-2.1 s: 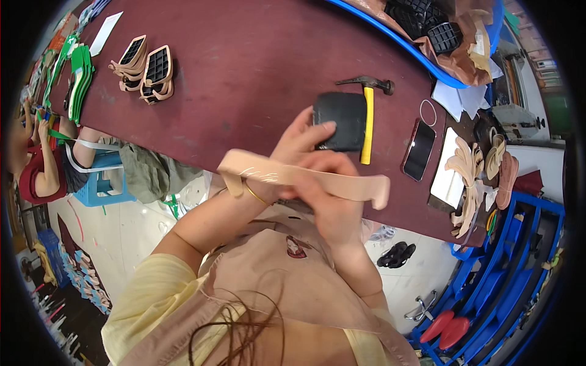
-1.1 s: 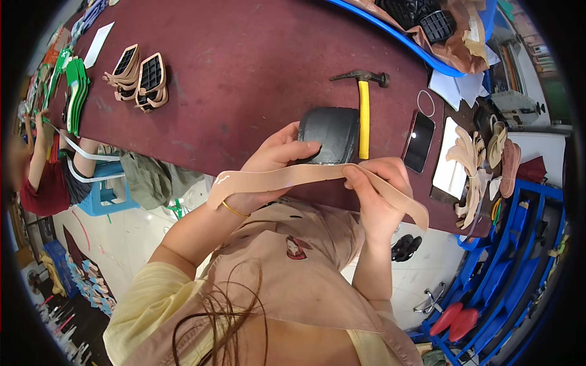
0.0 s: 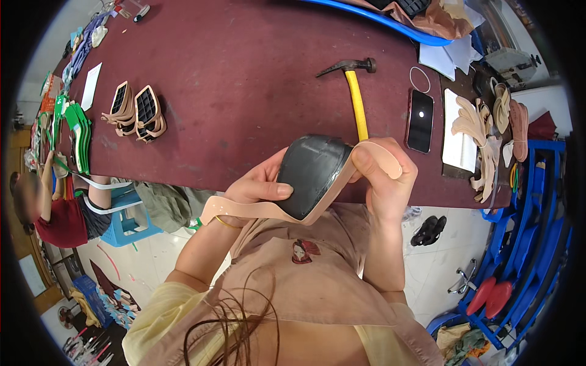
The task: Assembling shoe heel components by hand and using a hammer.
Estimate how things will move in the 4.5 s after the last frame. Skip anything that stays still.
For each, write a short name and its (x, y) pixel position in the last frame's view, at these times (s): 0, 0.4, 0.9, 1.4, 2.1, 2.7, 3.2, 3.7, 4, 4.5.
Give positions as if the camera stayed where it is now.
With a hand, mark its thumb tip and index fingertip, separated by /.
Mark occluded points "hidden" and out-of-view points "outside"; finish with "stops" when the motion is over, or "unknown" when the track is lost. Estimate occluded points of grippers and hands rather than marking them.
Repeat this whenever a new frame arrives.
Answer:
black plastic sole block: (313, 177) (319, 180) (337, 122) (339, 125) (321, 153) (322, 161) (313, 167) (312, 161) (336, 145) (343, 130)
beige leather strip: (313, 215) (323, 227) (342, 172) (312, 159) (295, 159) (294, 175) (311, 123) (329, 173) (354, 164) (341, 161)
left hand: (293, 191)/(315, 150) (294, 200)/(317, 147) (286, 130)/(280, 79) (255, 138)/(269, 121) (287, 98)/(295, 94) (293, 125)/(303, 104) (301, 130)/(312, 144) (307, 99)/(308, 107) (308, 141)/(320, 105) (279, 101)/(309, 100)
right hand: (358, 151)/(359, 145) (366, 133)/(357, 125) (349, 121)/(368, 82) (357, 113)/(356, 96) (325, 148)/(329, 109) (323, 178)/(334, 114) (312, 127)/(296, 119) (324, 115)/(305, 118) (369, 104)/(349, 103) (396, 124)/(373, 100)

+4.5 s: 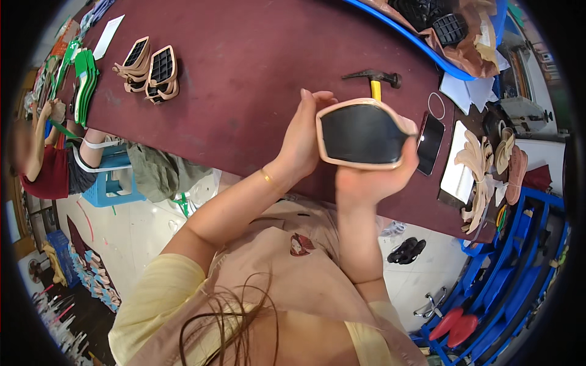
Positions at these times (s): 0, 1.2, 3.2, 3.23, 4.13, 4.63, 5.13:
black plastic sole block: (362, 135) (315, 140) (350, 121) (353, 121) (316, 152) (309, 163) (300, 128)
beige leather strip: (353, 164) (311, 90) (355, 83) (359, 84) (329, 163) (318, 175) (312, 137)
left hand: (304, 92)/(333, 99) (279, 70)/(346, 101) (337, 172)/(336, 182) (337, 171)/(334, 183) (313, 122)/(318, 112) (319, 130)/(322, 125) (284, 108)/(287, 92)
right hand: (413, 141)/(397, 114) (341, 157)/(320, 168) (359, 138)/(354, 128) (360, 139)/(354, 128) (349, 134)/(335, 130) (340, 127)/(338, 137) (368, 111)/(381, 104)

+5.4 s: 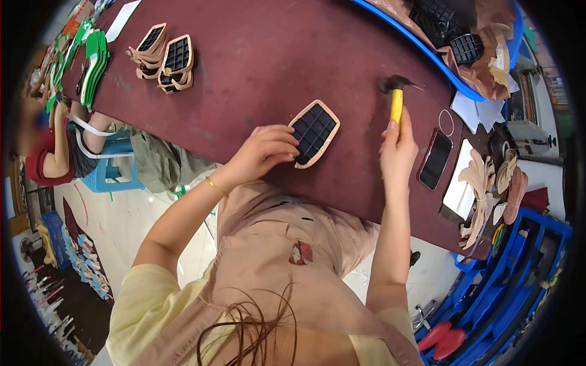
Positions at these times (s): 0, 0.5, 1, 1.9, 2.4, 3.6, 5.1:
black plastic sole block: (312, 134) (314, 134) (317, 131) (223, 58) (169, 26) (166, 50) (166, 50)
beige leather strip: (326, 144) (328, 144) (336, 131) (324, 149) (184, 20) (182, 48) (182, 48)
yellow-handled hammer: (396, 106) (361, 130) (340, 170) (386, 118) stops
left hand: (290, 159)/(297, 151) (295, 154)/(296, 151) (294, 160)/(296, 156) (316, 137)/(316, 138) (165, 37)/(169, 42) outside (302, 169)/(305, 166)
right hand: (390, 125)/(401, 113) (364, 148)/(373, 125) (351, 196)/(356, 168) (327, 134)/(324, 144) (353, 145)/(357, 140) (351, 143)/(352, 141) (478, 194)/(481, 187)

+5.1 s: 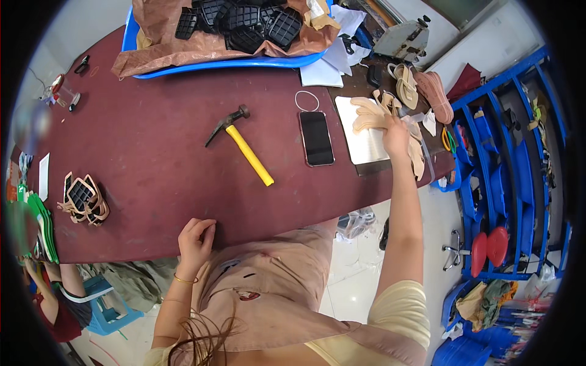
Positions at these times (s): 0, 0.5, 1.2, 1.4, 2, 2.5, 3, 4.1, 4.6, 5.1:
bundle of beige leather strips: (389, 124) (384, 138) (394, 145) (401, 144) (389, 139) stops
beige leather strip: hidden hidden (430, 201) (453, 216) (200, 197) (173, 198) (182, 208) (194, 180) (208, 175) (203, 185)
beige leather strip: hidden hidden (427, 203) (452, 217) (196, 201) (167, 205) (176, 215) (189, 185) (204, 178) (199, 189)
left hand: (212, 227)/(213, 224) (312, 172)/(319, 163) (383, 141)/(387, 129) (394, 146)/(400, 146) (200, 207)/(200, 184) (178, 216)/(172, 191) (187, 231)/(177, 203) (187, 195)/(181, 172) (202, 184)/(204, 168) (199, 192)/(202, 173)
right hand: (389, 127)/(387, 118) (398, 138)/(400, 133) (497, 229)/(493, 213) (468, 200)/(464, 189) (215, 197)/(214, 190) (179, 207)/(179, 204) (183, 210)/(187, 214) (195, 189)/(200, 188) (207, 181)/(216, 180) (207, 189)/(218, 185)

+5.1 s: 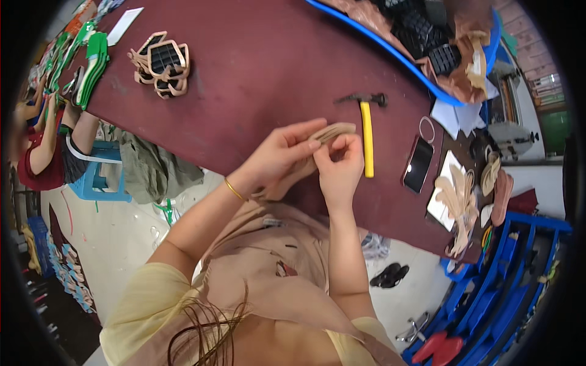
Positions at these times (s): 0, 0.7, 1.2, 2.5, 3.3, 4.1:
beige leather strip: (320, 138) (304, 118) (351, 136) (429, 164) (397, 149) (409, 167)
beige leather strip: (320, 140) (294, 148) (341, 142) (353, 308) (451, 201) (451, 201)
left hand: (318, 143)/(325, 127) (301, 99)/(308, 94) (345, 138)/(353, 123) (442, 145)/(444, 154) (407, 130)/(410, 132) (398, 17)/(384, 4)
right hand: (320, 144)/(334, 149) (367, 261)/(372, 252) (349, 167)/(360, 156) (370, 312)/(366, 313) (439, 173)/(440, 158) (436, 167)/(419, 154)

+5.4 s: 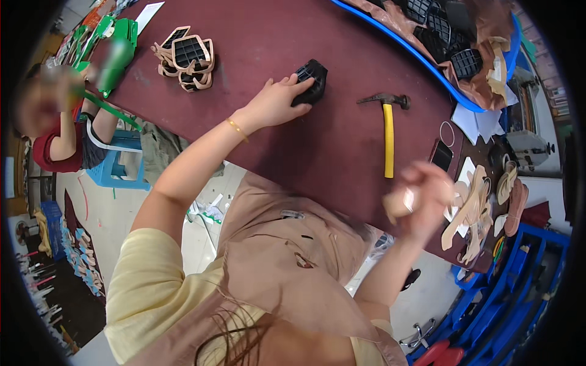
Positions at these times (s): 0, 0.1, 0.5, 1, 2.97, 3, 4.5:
beige leather strip: (407, 199) (378, 147) (378, 109) (345, 180) (351, 197) (351, 197) (340, 172)
black plastic sole block: (309, 84) (308, 88) (261, 68) (355, 134) (360, 157) (360, 157) (403, 147)
left hand: (306, 102)/(308, 77) (301, 92)/(302, 76) (241, 68)/(258, 59) (348, 131)/(354, 128) (344, 159)/(358, 138) (344, 160)/(357, 138) (366, 173)/(371, 110)
right hand: (431, 176)/(418, 166) (370, 133)/(358, 132) (431, 106)/(399, 84) (341, 181)/(348, 171) (382, 175)/(392, 170) (383, 175)/(393, 170) (407, 152)/(434, 132)

